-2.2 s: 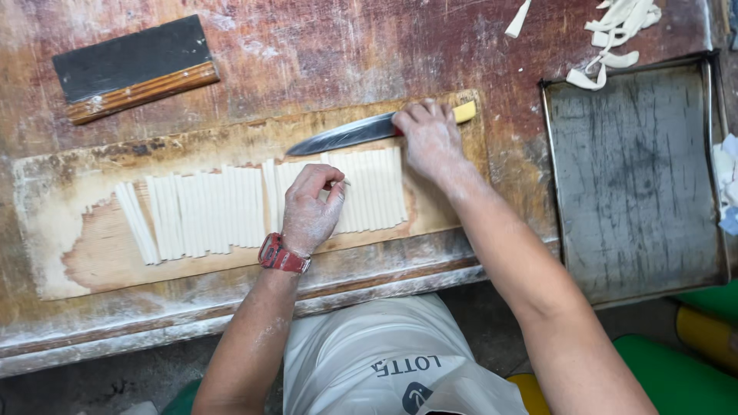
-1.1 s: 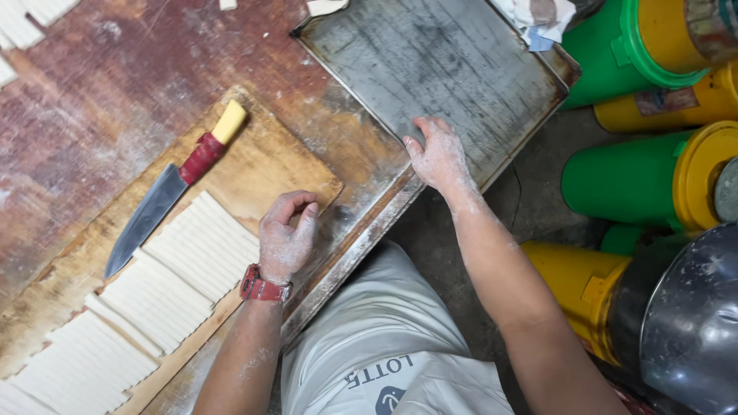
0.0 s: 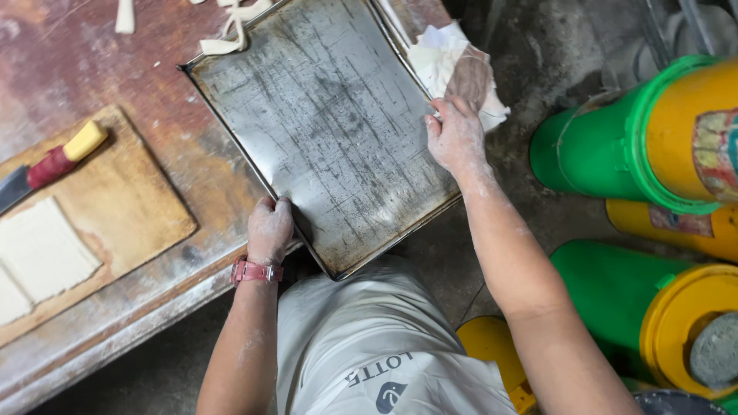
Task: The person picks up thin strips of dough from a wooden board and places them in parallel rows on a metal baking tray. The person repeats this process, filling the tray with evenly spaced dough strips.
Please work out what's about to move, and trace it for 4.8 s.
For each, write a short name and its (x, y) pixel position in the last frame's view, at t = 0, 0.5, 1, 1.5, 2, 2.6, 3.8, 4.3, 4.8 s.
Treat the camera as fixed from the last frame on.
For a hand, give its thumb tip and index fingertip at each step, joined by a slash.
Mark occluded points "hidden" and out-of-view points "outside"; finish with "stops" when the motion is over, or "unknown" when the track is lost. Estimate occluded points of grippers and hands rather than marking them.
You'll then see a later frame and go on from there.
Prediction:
knife with red and yellow handle: (23, 182) (23, 182) (23, 182) (23, 182) (23, 182) (23, 182) (23, 182) (23, 182) outside
shiny metal baking tray: (325, 133) (231, 176) (250, 159) (263, 147) (250, 141) (258, 147) (239, 200) (237, 186) (168, 200)
white, blue and brown cloth pad: (461, 78) (461, 78) (411, 69) (452, 87) stops
curled dough scrap: (225, 45) (225, 45) (225, 45) (158, 70) (182, 22) outside stops
left hand: (285, 198)/(285, 208) (185, 238)/(196, 239) (211, 227)/(214, 230) (215, 237)/(216, 237) (209, 236)/(209, 234) (212, 240)/(212, 238) (206, 290)/(206, 289) (104, 241)/(103, 247) (1, 143)/(7, 131)
right hand: (428, 118)/(433, 105) (344, 145)/(348, 138) (372, 86)/(378, 82) (176, 70)/(169, 64) (190, 2)/(179, 3) outside (348, 164)/(345, 147) (322, 181)/(331, 162) (183, 263)/(196, 232)

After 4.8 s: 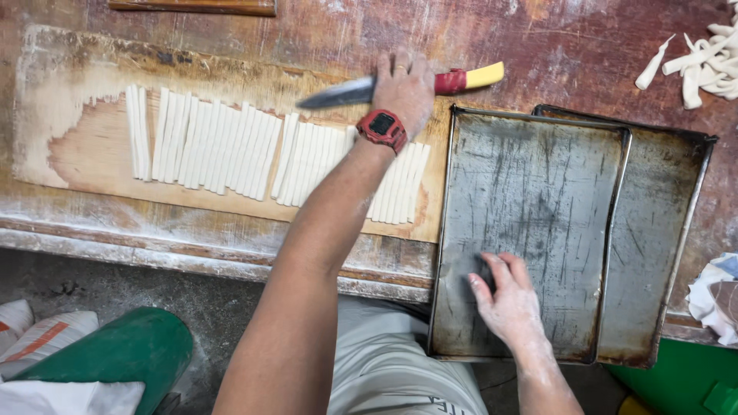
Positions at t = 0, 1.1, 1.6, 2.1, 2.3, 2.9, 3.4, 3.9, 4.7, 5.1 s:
knife with red and yellow handle: (401, 86) (327, 34) stops
shiny metal baking tray: (528, 235) (519, 229) (580, 234) (580, 222) (567, 222) (527, 209) (519, 211) stops
thin dough strip: (345, 170) (345, 170) (345, 170) (345, 170) (345, 170) (345, 170) (343, 161) (539, 146) (576, 116) (576, 116)
thin dough strip: hidden hidden hidden hidden hidden (279, 157) (279, 157) (279, 157) (279, 157) (331, 165)
left hand: (426, 81)/(427, 71) (434, 272)/(430, 254) (497, 279)/(488, 260) (487, 253)/(482, 238) (472, 256)/(469, 240) (369, 188)/(364, 178) (347, 163)/(342, 157) (521, 134)/(523, 127) (445, 136)/(444, 123) (279, 123)/(274, 110)
right hand: (475, 278)/(486, 255) (573, 259)/(587, 244) (624, 273)/(646, 255) (620, 254)/(638, 238) (594, 251)/(608, 232) (506, 227)/(518, 204) (336, 178)/(340, 140) (567, 157)/(562, 151) (557, 124)/(565, 114) (331, 173)/(331, 156)

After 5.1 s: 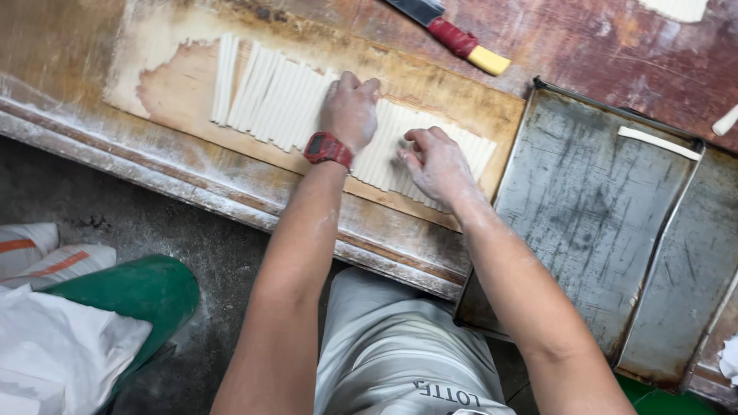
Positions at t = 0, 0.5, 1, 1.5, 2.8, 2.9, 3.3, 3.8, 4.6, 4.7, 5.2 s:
thin dough strip: (414, 141) (486, 164) (644, 167) stops
left hand: (365, 95)/(364, 81) (476, 149)/(477, 140) (604, 154)/(603, 150) (480, 129)/(478, 122) (601, 174)/(600, 169) (593, 172)/(591, 168) (511, 151)/(510, 139) (353, 116)/(356, 113) (575, 192)/(574, 181) (585, 193)/(585, 188) (530, 171)/(527, 160)
right hand: (405, 152)/(407, 136) (468, 174)/(476, 152) (656, 173)/(655, 174) (572, 147)/(582, 136) (648, 192)/(646, 193) (641, 189)/(642, 192) (631, 170)/(645, 162) (376, 129)/(373, 111) (628, 217)/(624, 215) (638, 214)/(635, 212) (621, 195)/(630, 190)

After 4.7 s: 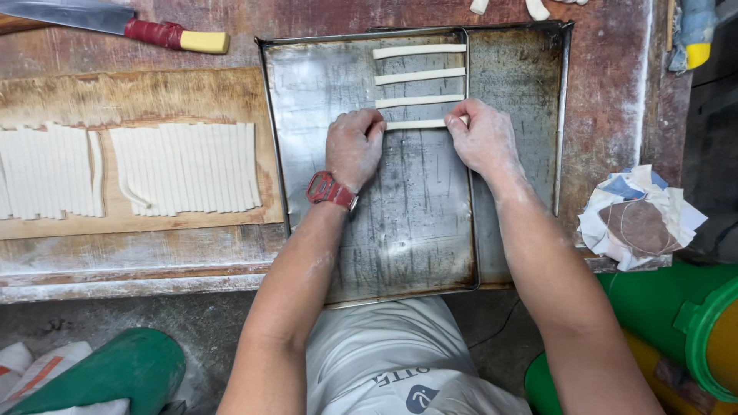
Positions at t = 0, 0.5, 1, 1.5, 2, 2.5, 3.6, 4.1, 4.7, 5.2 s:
thin dough strip: hidden hidden hidden (210, 171) (417, 144) stops
thin dough strip: hidden hidden hidden hidden hidden hidden hidden hidden (104, 157) (310, 198)
left hand: (382, 122)/(380, 117) (318, 124)/(311, 115) (129, 139)/(131, 137) (203, 159)/(200, 150) (384, 144)/(380, 140) (180, 142)/(173, 139) (381, 168)/(381, 163) (302, 163)/(293, 157) (134, 165)/(131, 165) (295, 184)/(295, 176)
right hand: (449, 119)/(449, 118) (421, 109)/(432, 99) (147, 155)/(144, 142) (229, 173)/(226, 168) (448, 140)/(453, 139) (266, 147)/(267, 131) (440, 169)/(445, 165) (411, 146)/(425, 135) (172, 155)/(151, 139) (341, 197)/(344, 187)

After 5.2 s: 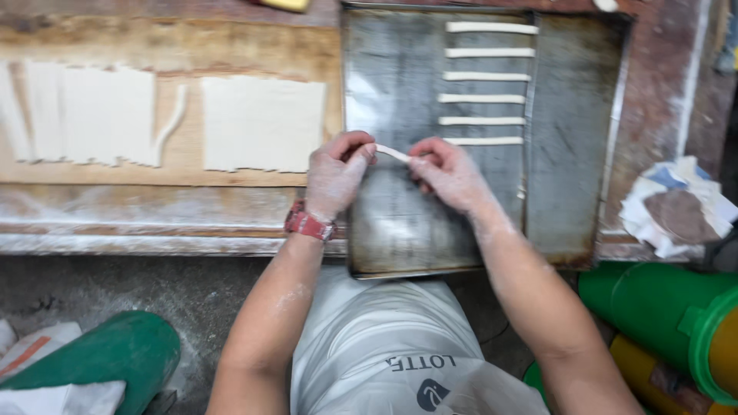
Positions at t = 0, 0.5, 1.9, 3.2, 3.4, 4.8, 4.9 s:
thin dough strip: (393, 153) (475, 160) (467, 150) stops
thin dough strip: hidden hidden (219, 143) (465, 169) stops
thin dough strip: hidden hidden hidden hidden (220, 104) (463, 185) (463, 185)
left hand: (368, 143)/(369, 136) (434, 164)/(436, 158) (227, 143)/(224, 125) (204, 89)/(207, 88) (220, 115)/(213, 110) (241, 107)/(237, 102) (212, 97)/(215, 94)
right hand: (410, 161)/(410, 153) (502, 162)/(509, 156) (230, 123)/(213, 115) (270, 119)/(266, 101) (242, 110)/(229, 95) (373, 136)/(377, 123) (296, 130)/(297, 113)

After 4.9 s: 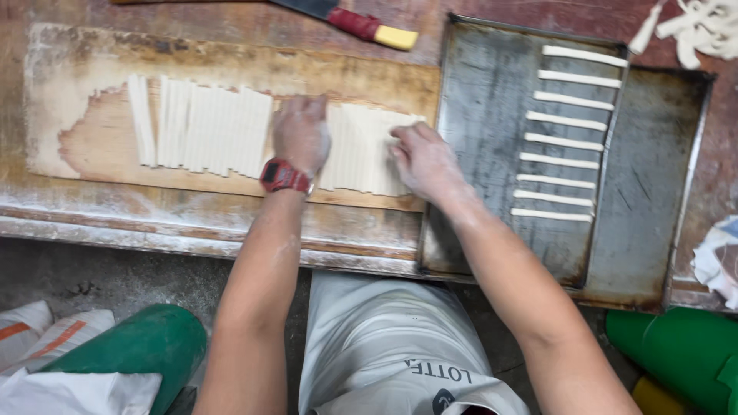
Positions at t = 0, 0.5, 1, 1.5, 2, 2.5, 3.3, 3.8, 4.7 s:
thin dough strip: hidden (354, 180) (542, 227) stops
thin dough strip: hidden hidden hidden hidden (328, 116) (402, 201) (566, 263) (539, 257) (539, 257)
left hand: (318, 114)/(320, 111) (355, 181)/(358, 172) (509, 218)/(508, 210) (487, 216)/(486, 207) (333, 117)/(334, 111) (396, 191)/(398, 183) (505, 241)/(505, 235) (410, 183)/(408, 174) (393, 192)/(395, 182)
right hand: (396, 150)/(397, 135) (353, 138)/(342, 127) (569, 229)/(565, 224) (572, 221)/(578, 215) (347, 130)/(341, 118) (401, 213)/(396, 189) (566, 251)/(563, 249) (525, 212)/(531, 200) (402, 206)/(397, 186)

